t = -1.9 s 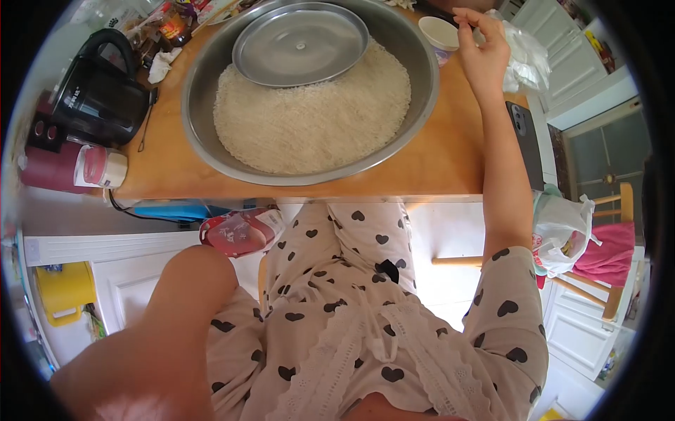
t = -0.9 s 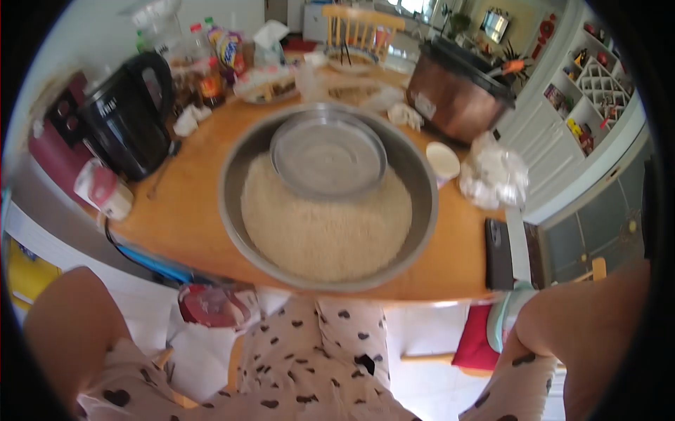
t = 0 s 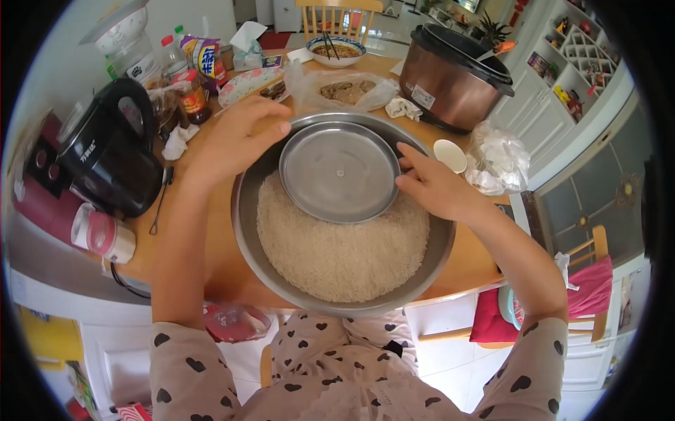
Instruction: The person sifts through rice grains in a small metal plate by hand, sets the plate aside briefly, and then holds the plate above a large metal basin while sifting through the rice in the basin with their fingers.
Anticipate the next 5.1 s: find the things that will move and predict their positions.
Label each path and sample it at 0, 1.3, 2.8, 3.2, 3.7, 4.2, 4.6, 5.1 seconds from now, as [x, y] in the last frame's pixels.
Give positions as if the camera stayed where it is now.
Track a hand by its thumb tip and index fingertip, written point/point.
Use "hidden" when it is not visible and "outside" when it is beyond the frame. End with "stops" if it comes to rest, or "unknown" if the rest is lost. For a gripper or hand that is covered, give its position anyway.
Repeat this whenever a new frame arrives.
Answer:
small round metal plate: [340, 172] [306, 118] [324, 147] [324, 145] [324, 139] [318, 134] [321, 139] [324, 144]
left hand: [285, 126]/[284, 114] [245, 116]/[256, 112] [267, 129]/[278, 114] [264, 126]/[280, 111] [264, 123]/[274, 108] [259, 121]/[267, 105] [265, 125]/[273, 111] [266, 125]/[279, 115]
right hand: [400, 180]/[396, 153] [357, 249]/[326, 231] [344, 136]/[329, 134] [391, 136]/[373, 133] [360, 255]/[361, 196] [319, 273]/[319, 244] [315, 189]/[302, 192] [353, 100]/[338, 102]

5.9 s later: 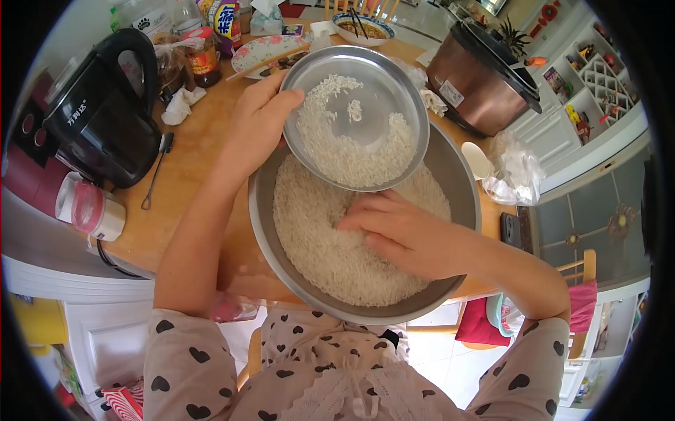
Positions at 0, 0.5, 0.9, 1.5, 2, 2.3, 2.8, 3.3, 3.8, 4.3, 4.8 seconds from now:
small round metal plate: [354, 118] [353, 118] [353, 119] [356, 124] [359, 110] [358, 104] [358, 102] [357, 102] [354, 104] [355, 114] [354, 118]
left hand: [297, 90]/[308, 81] [296, 90]/[307, 82] [300, 92]/[309, 84] [303, 98]/[313, 87] [299, 91]/[307, 78] [298, 87]/[303, 68] [294, 88]/[298, 66] [293, 87]/[298, 66] [292, 88]/[296, 67] [297, 92]/[303, 75] [298, 95]/[307, 78]
right hand: [368, 242]/[346, 227] [395, 275]/[394, 217] [381, 271]/[374, 263] [386, 72]/[366, 73] [444, 212]/[427, 196] [412, 225]/[400, 180] [393, 224]/[387, 181] [395, 221]/[390, 181] [361, 282]/[361, 246] [374, 204]/[359, 201] [434, 89]/[407, 90]

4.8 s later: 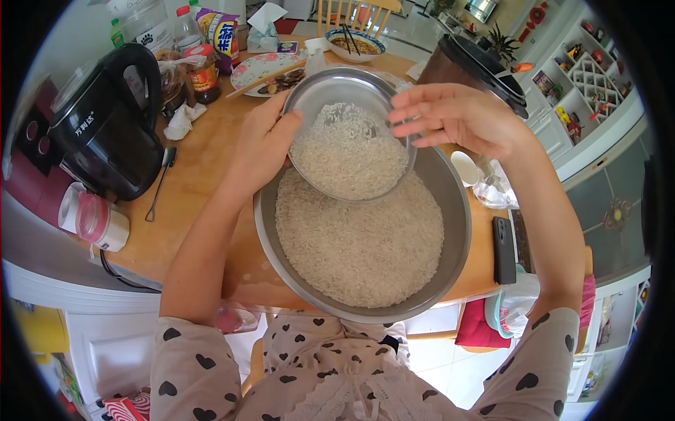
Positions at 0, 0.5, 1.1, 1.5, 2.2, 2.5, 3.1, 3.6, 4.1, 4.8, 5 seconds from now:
small round metal plate: [349, 134] [348, 121] [347, 122] [347, 123] [342, 124] [349, 127] [348, 127] [348, 111] [349, 110] [346, 116] [346, 116]
left hand: [298, 113]/[305, 97] [294, 106]/[300, 88] [296, 107]/[298, 91] [294, 107]/[298, 89] [288, 109]/[286, 91] [297, 107]/[301, 91] [295, 109]/[301, 92] [298, 99]/[299, 88] [297, 97]/[290, 80] stops
right hand: [420, 105]/[396, 106] [413, 221]/[391, 191] [404, 249]/[376, 249] [409, 271]/[413, 228] [369, 268]/[359, 269] [405, 212]/[399, 221] [404, 90]/[385, 95] [423, 214]/[410, 199] [391, 225]/[377, 196] [407, 227]/[385, 219] [418, 246]/[415, 218]

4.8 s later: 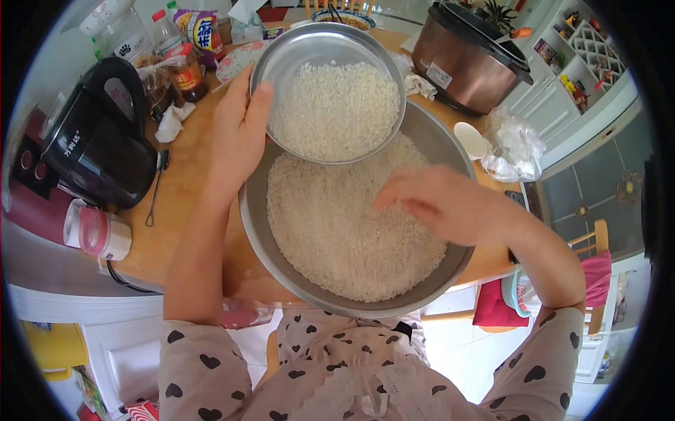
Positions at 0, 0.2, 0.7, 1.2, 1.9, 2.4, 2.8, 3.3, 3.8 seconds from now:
small round metal plate: [328, 94] [328, 94] [328, 96] [329, 103] [329, 107] [326, 96] [325, 94] [326, 98] [326, 102]
left hand: [265, 83]/[267, 65] [267, 80]/[267, 65] [266, 82]/[266, 64] [270, 85]/[269, 68] [269, 85]/[278, 74] [265, 79]/[269, 62] [260, 79]/[261, 60] unknown
right hand: [407, 209]/[382, 202] [422, 229]/[417, 198] [342, 271]/[340, 216] [366, 226]/[362, 240] [361, 40]/[343, 43] [413, 211]/[392, 197] [371, 205]/[337, 187] [407, 203]/[399, 187] [339, 266]/[338, 238]

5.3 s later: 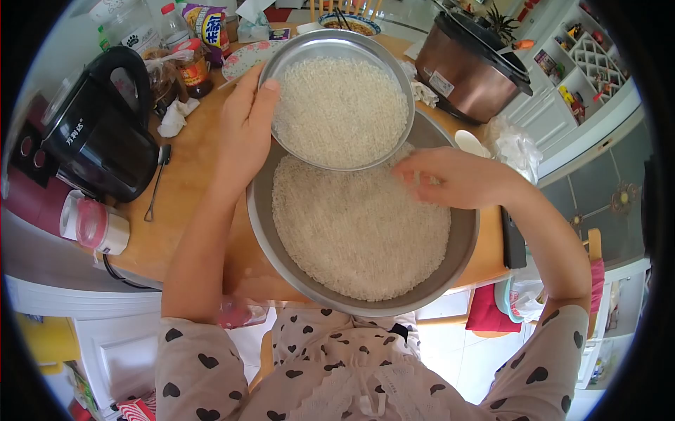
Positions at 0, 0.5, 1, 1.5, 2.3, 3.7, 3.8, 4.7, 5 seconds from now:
right hand: [421, 192]/[402, 176] [416, 220]/[393, 220] [383, 262]/[388, 227] [376, 250]/[367, 245] [418, 93]/[393, 98] [364, 266]/[365, 232] [357, 269]/[358, 239] [384, 42]/[360, 39] [376, 77]/[351, 77]

